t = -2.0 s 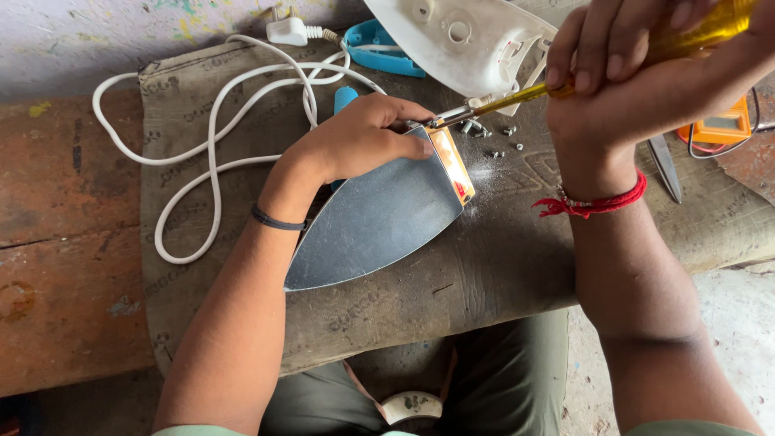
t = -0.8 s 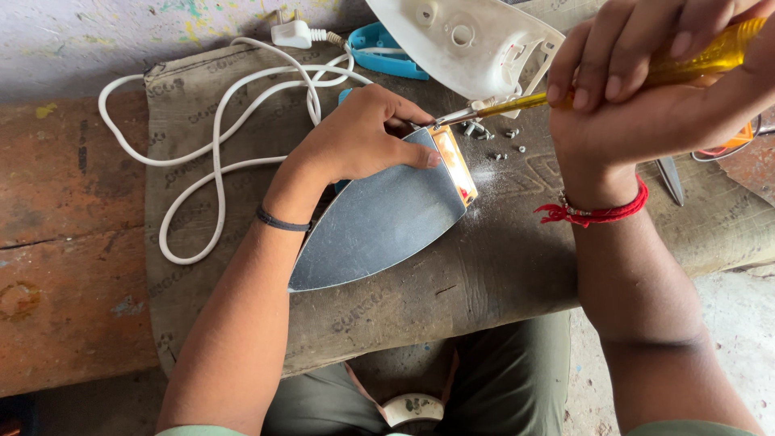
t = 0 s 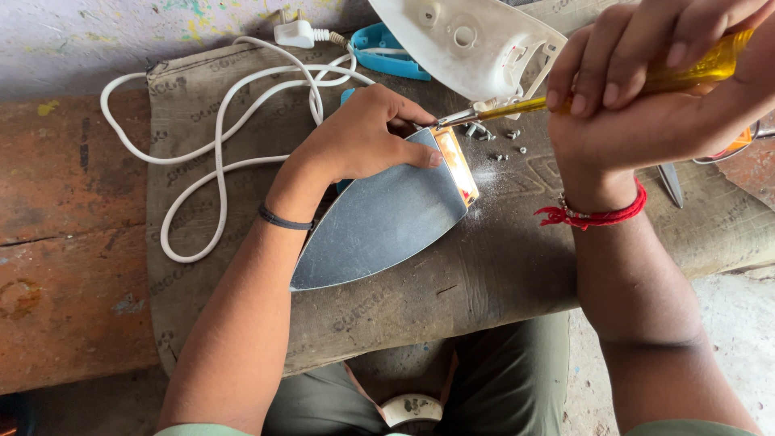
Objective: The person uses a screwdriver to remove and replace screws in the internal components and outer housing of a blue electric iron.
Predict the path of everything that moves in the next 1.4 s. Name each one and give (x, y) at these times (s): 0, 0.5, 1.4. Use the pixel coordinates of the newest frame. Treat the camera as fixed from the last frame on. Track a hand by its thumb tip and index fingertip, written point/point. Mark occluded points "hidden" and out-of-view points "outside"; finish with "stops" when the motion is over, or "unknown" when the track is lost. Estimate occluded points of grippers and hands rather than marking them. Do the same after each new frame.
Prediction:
yellow-handled screwdriver: (593, 90) (556, 93) (507, 48)
right hand: outside/(673, 54) (758, 20)/(666, 59) outside/(544, 41)

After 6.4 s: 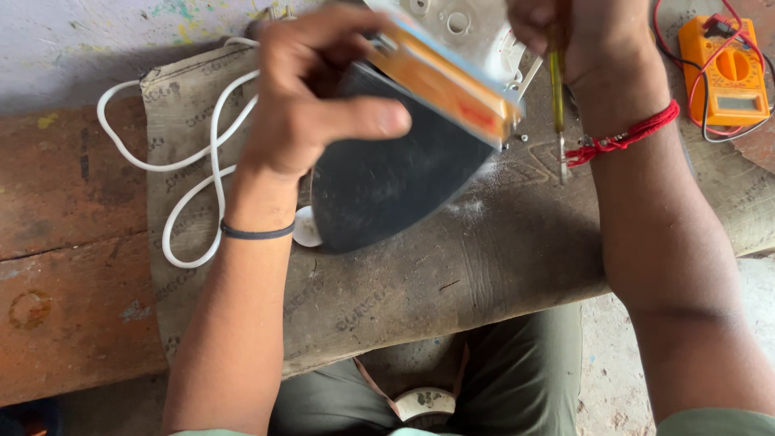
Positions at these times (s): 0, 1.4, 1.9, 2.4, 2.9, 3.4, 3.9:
blue electric iron body: (406, 139) (337, 76) (348, 88) (347, 94) (355, 96) (364, 95) (365, 95)
yellow-handled screwdriver: (557, 73) (483, 109) (527, 56) (546, 62) (508, 106) (517, 50) (522, 18)
left hand: (393, 111)/(390, 43) (245, 10)/outside (279, 52)/outside (279, 61)/outside (289, 57)/(367, 2) (320, 31)/(348, 23) (334, 38)/(348, 39)
right hand: outside/(547, 4) (406, 125)/(420, 92) outside/(539, 19) outside/(543, 29) (417, 72)/(444, 92) outside outside

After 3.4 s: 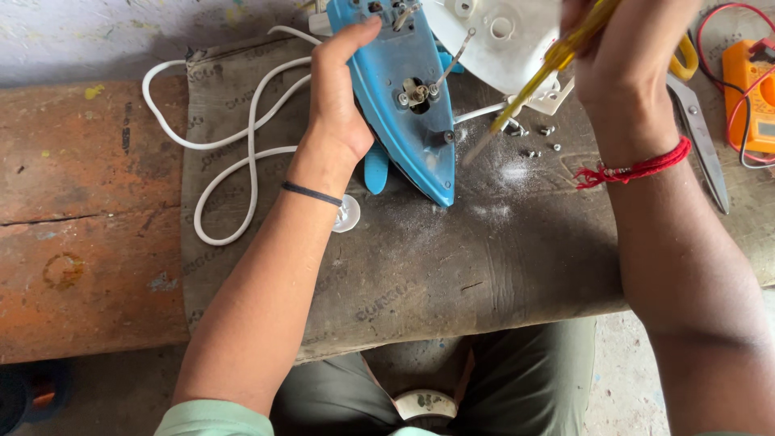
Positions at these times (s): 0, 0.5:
yellow-handled screwdriver: (561, 57) (567, 25)
left hand: (366, 25)/(393, 20) (378, 33)/(390, 35)

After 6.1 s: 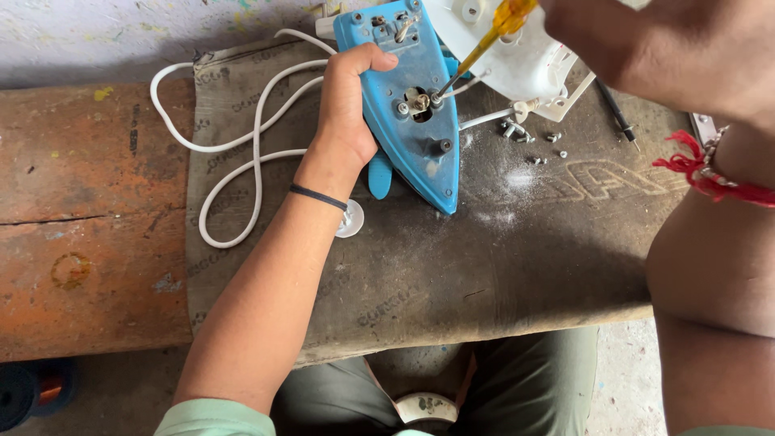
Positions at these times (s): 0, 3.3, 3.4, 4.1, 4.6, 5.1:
yellow-handled screwdriver: (506, 22) hidden (517, 14) (561, 110) (548, 83) (564, 94)
thin metal connector strip: (466, 85) (466, 85) (466, 85) (424, 78) (421, 82) (488, 106)
left hand: (385, 57)/(396, 46) (401, 52)/(401, 40) (402, 49)/(402, 38) (406, 49)/(402, 38) (371, 22)/(396, 20) (370, 27)/(400, 25)

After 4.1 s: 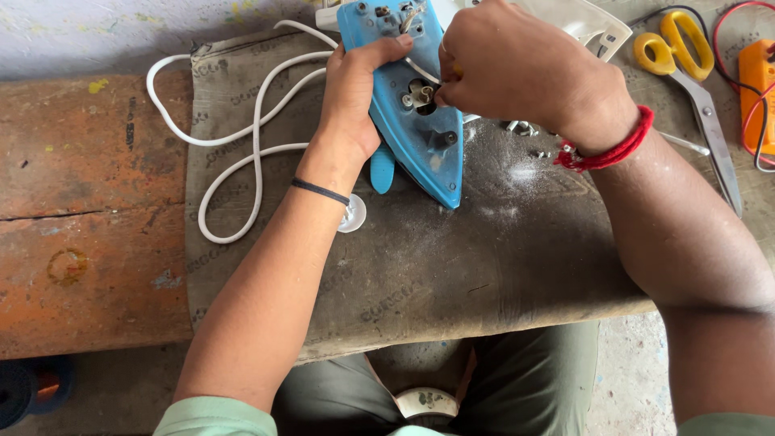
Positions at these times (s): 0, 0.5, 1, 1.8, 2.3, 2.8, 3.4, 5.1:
yellow-handled screwdriver: (557, 103) (544, 76) (560, 87) (611, 108) (679, 54) (499, 3) (488, 19) (471, 20)
thin metal connector strip: (421, 71) (418, 76) (486, 99) (510, 132) stops
left hand: (402, 43)/(398, 32) (367, 15)/(392, 13) (366, 21)/(396, 18) (374, 21)/(400, 16) (381, 21)/(404, 21) (376, 17)/(398, 18) (376, 18)/(398, 21) (375, 26)/(394, 26)
right hand: (440, 95)/(449, 83) (454, 101)/(463, 92) (532, 119)/(547, 113) (558, 134)/(580, 137) outside/(681, 15) outside outside (532, 13)/(600, 34)

